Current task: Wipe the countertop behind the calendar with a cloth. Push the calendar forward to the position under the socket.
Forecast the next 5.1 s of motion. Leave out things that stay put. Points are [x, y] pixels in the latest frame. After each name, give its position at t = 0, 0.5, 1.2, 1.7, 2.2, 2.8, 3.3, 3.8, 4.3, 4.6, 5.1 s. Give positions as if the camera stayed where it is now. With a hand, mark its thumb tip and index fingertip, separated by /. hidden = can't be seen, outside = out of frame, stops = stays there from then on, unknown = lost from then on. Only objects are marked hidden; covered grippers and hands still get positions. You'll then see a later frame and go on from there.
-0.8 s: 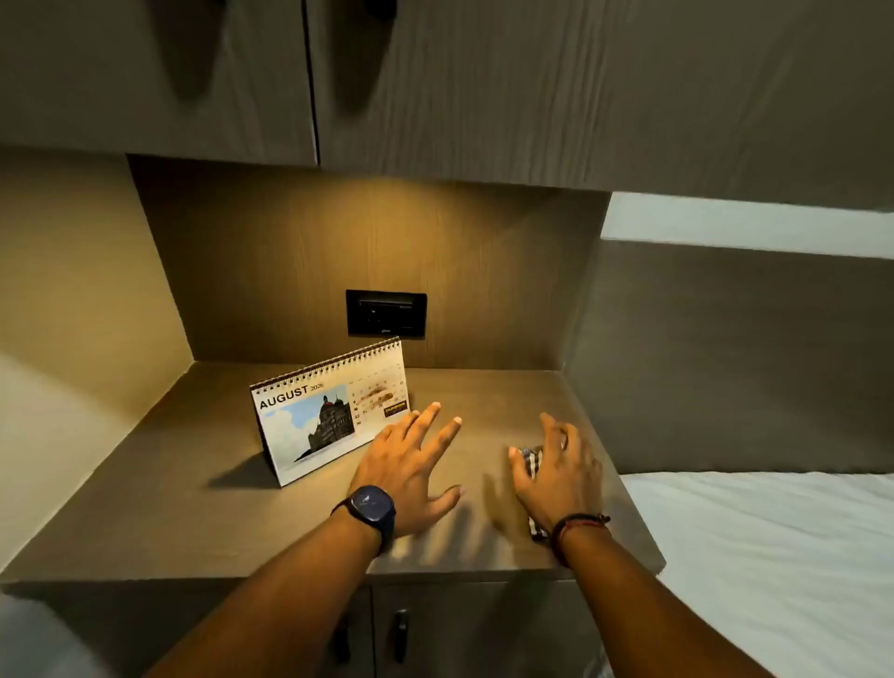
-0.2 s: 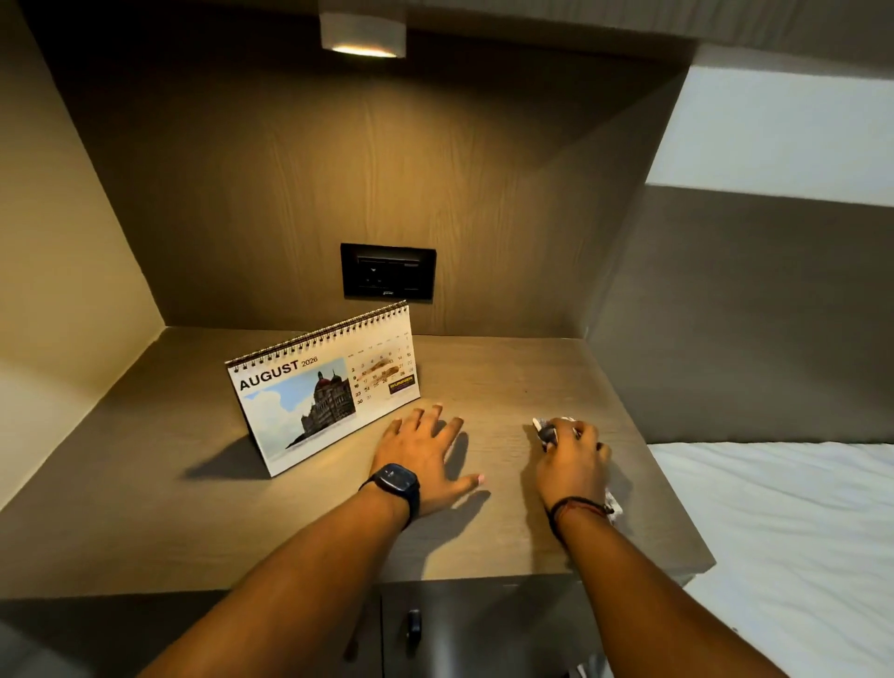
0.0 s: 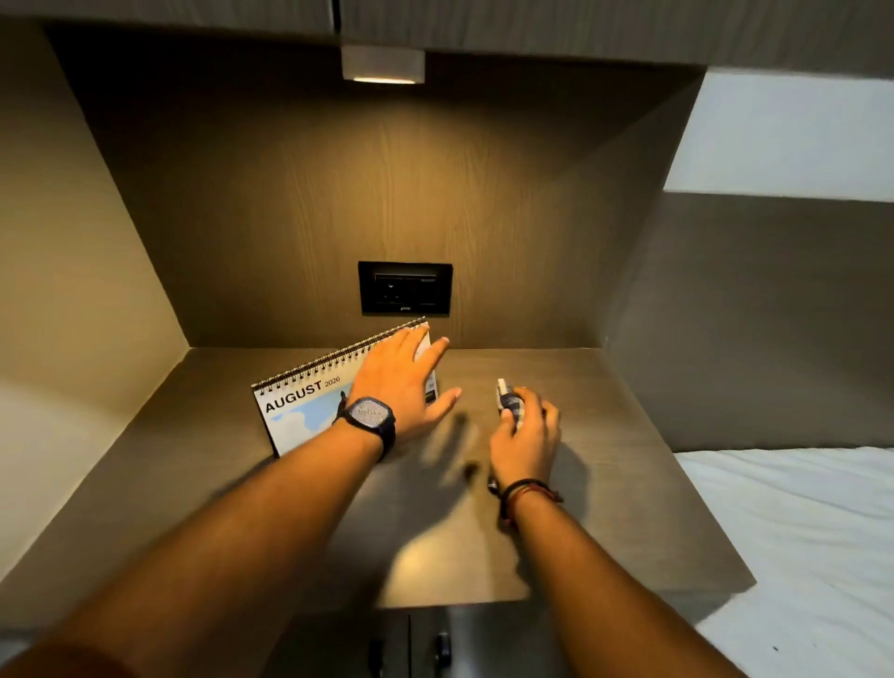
checkered cloth: [510, 431] [398, 396] [374, 420] [356, 438] [366, 426] [361, 425] [365, 434] [363, 423] [362, 430] [361, 438] [505, 424]
left hand: [457, 389]/[442, 337] [416, 326]/[414, 322] [414, 330]/[416, 316] [420, 333]/[417, 314] [419, 334]/[415, 314] [424, 341]/[423, 302] [425, 343]/[422, 307] [416, 341]/[420, 308] [415, 342]/[419, 309] [414, 341]/[419, 309] [446, 356]/[438, 289]
right hand: [507, 419]/[509, 395] [409, 377]/[423, 357] [399, 411]/[409, 383] [371, 420]/[386, 397] [388, 416]/[401, 387] [382, 411]/[396, 386] [385, 424]/[401, 400] [388, 415]/[402, 385] [387, 415]/[399, 390] [375, 419]/[381, 396] [508, 410]/[507, 386]

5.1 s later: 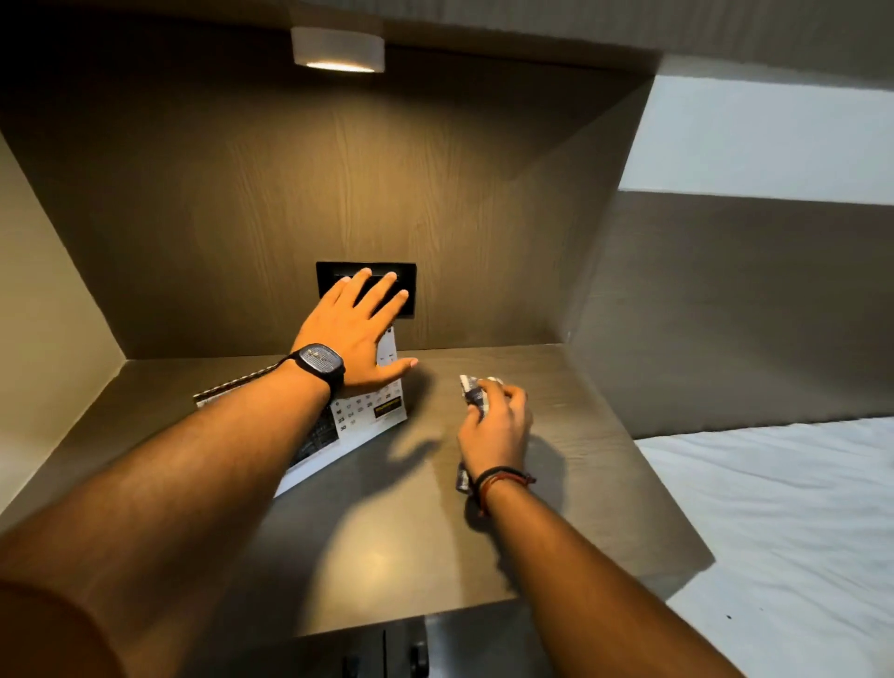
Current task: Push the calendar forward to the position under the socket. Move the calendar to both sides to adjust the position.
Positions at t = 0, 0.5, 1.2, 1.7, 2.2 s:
spiral-bound desk calendar: [316, 415] [316, 415] [316, 415] [298, 402] [258, 380]
checkered cloth: [476, 426] [580, 479] [582, 492] stops
left hand: [413, 359]/[402, 290] [520, 512]/[498, 447] [344, 400]/[268, 344] [251, 368]/[191, 387] [220, 332]/[175, 347]
right hand: [477, 411]/[475, 386] [544, 473]/[554, 441] [393, 356]/[432, 340] [349, 335]/[379, 343] [304, 340]/[361, 339]

